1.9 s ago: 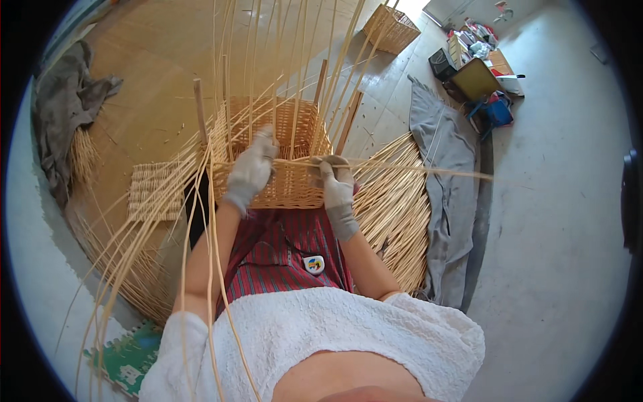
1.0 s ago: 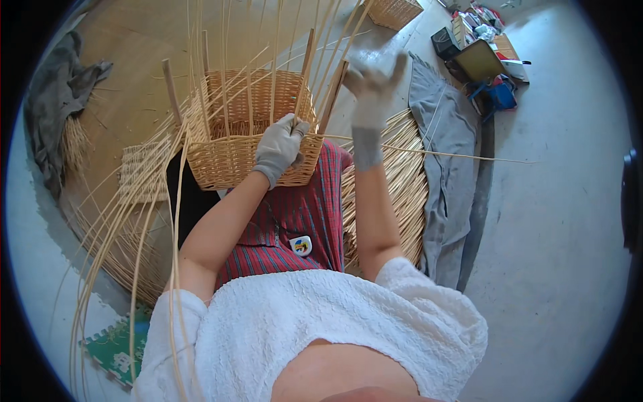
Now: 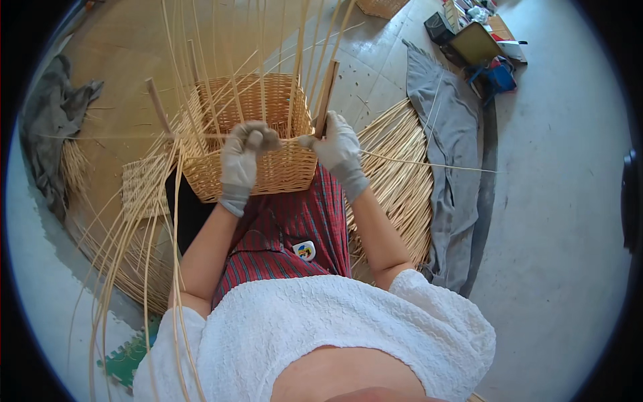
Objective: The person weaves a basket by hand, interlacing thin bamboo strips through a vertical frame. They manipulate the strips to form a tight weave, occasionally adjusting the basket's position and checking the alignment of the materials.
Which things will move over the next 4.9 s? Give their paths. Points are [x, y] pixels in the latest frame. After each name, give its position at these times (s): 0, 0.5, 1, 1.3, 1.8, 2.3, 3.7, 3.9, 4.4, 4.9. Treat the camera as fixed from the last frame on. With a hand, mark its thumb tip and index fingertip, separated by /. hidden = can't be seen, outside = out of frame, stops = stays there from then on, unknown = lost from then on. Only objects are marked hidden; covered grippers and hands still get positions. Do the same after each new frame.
partly woven wicker basket: [251, 136] [252, 135] [250, 139] [234, 143] [245, 138] [249, 138] [252, 136] [246, 138] [244, 141] [250, 136]
left hand: [264, 130]/[269, 123] [285, 161]/[279, 142] [193, 201]/[186, 185] [137, 172]/[142, 149] [206, 158]/[196, 152] [201, 143]/[199, 139] [279, 128]/[272, 132] [278, 126]/[270, 135] [276, 138]/[267, 126] [200, 175]/[181, 152]
right hand: [301, 138]/[321, 127] [312, 119]/[330, 114] [191, 266]/[181, 256] [231, 224]/[237, 227] [287, 137]/[283, 133] [223, 79]/[217, 52] [309, 104]/[309, 79] [324, 134]/[318, 105] [317, 161]/[320, 135] [193, 94]/[234, 94]

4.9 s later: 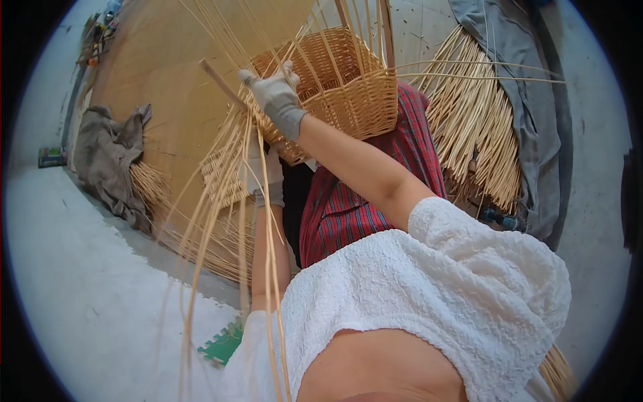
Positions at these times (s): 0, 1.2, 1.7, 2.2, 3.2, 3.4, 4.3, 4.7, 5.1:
left hand: [281, 143]/[255, 127] [290, 109]/[273, 96] [288, 102]/[279, 92] [329, 84]/[331, 92] [288, 146]/[286, 141] [259, 149]/[257, 145] [274, 119]/[264, 96] [286, 112]/[250, 97] [284, 106]/[253, 98]
right hand: [248, 70]/[290, 59] [347, 82]/[343, 80] [368, 83]/[364, 71] [342, 33]/[344, 2] [377, 194]/[370, 186] [397, 198]/[389, 193] [360, 86]/[351, 94] [355, 76]/[349, 75] [296, 65]/[284, 54]

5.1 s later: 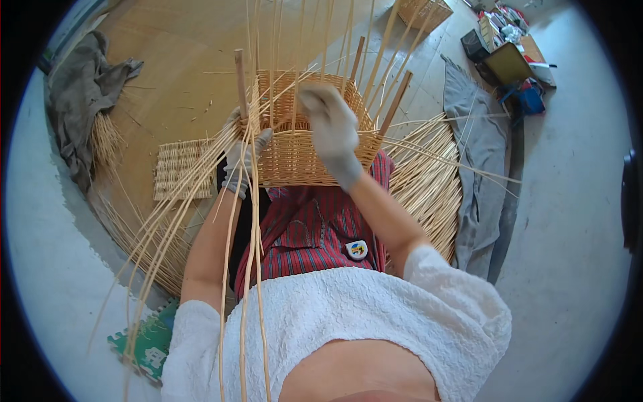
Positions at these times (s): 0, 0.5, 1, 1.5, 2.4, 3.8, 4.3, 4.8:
left hand: [271, 130]/[246, 109] [257, 135]/[244, 129] [299, 118]/[296, 130] [314, 118]/[310, 100] [250, 145]/[239, 142] [282, 129]/[270, 105] [319, 120]/[309, 122] [345, 148]/[364, 121]
right hand: [307, 99]/[303, 85] [349, 132]/[349, 123] [320, 83]/[321, 66] [387, 139]/[388, 133] [282, 189]/[272, 179] [344, 127]/[353, 110] [346, 84]/[359, 50] [412, 93]/[428, 72]

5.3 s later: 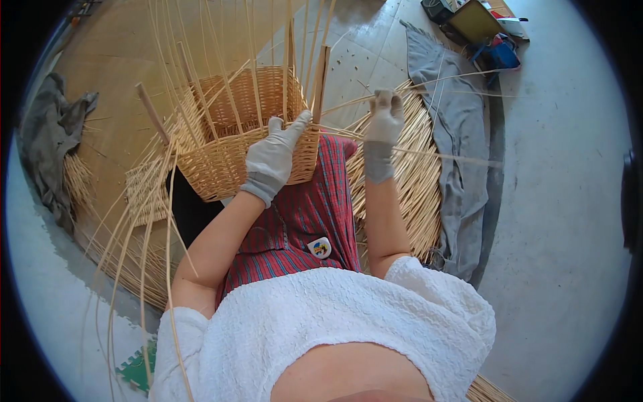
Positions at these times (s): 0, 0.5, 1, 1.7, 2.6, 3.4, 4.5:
left hand: [283, 141]/[302, 114] [295, 127]/[286, 104] [330, 49]/[328, 36] [217, 188]/[218, 188] [204, 149]/[192, 124] [212, 163]/[206, 149] [270, 142]/[279, 116]
right hand: [383, 89]/[381, 84] [268, 160]/[262, 139] [305, 107]/[319, 104] [223, 189]/[212, 170] [297, 125]/[294, 124] [292, 128]/[293, 124] [338, 146]/[337, 126]

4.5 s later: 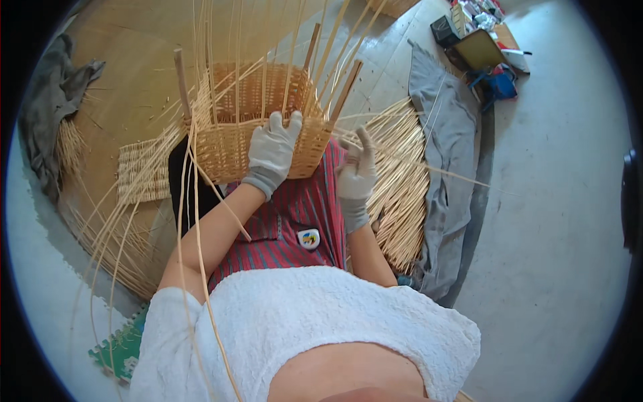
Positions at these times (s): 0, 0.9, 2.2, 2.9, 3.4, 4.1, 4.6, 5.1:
left hand: [282, 135]/[295, 112] [204, 157]/[188, 128] [220, 139]/[212, 113] [266, 144]/[271, 107] [301, 135]/[324, 107] [194, 145]/[189, 140] [208, 127]/[209, 112] [210, 121]/[203, 112]
right hand: [347, 148]/[349, 130] [198, 82]/[237, 80] [289, 113]/[278, 111] [298, 90]/[298, 72] [347, 84]/[351, 57] [213, 186]/[205, 172] [293, 125]/[287, 122] [280, 131]/[281, 116]

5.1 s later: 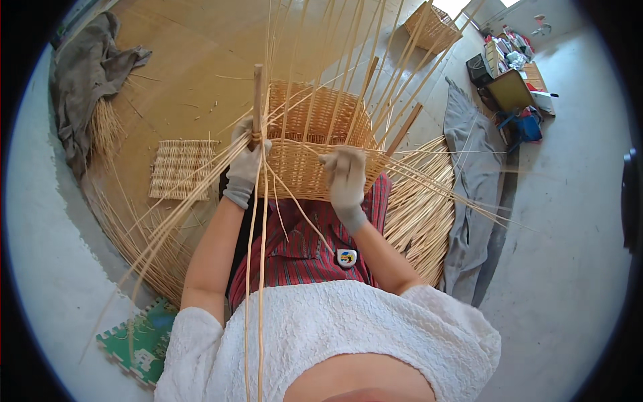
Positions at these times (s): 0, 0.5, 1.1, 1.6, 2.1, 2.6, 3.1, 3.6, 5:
partly woven wicker basket: [316, 142] [317, 143] [317, 143] [318, 143] [320, 141] [319, 141] [326, 142] [320, 143] [349, 155]
left hand: [269, 138]/[262, 127] [308, 130]/[299, 126] [333, 160]/[352, 137] [266, 151]/[238, 147] [258, 170]/[256, 158] [287, 160]/[294, 128] [307, 134]/[304, 117] [328, 132]/[320, 120] [376, 142]/[383, 124]
right hand: [340, 160]/[343, 145] [336, 97]/[335, 71] [396, 138]/[406, 118] [325, 168]/[334, 144] [323, 169]/[313, 163] [338, 104]/[364, 77] [374, 151]/[371, 144] [391, 150]/[398, 135] [378, 125]/[385, 120]

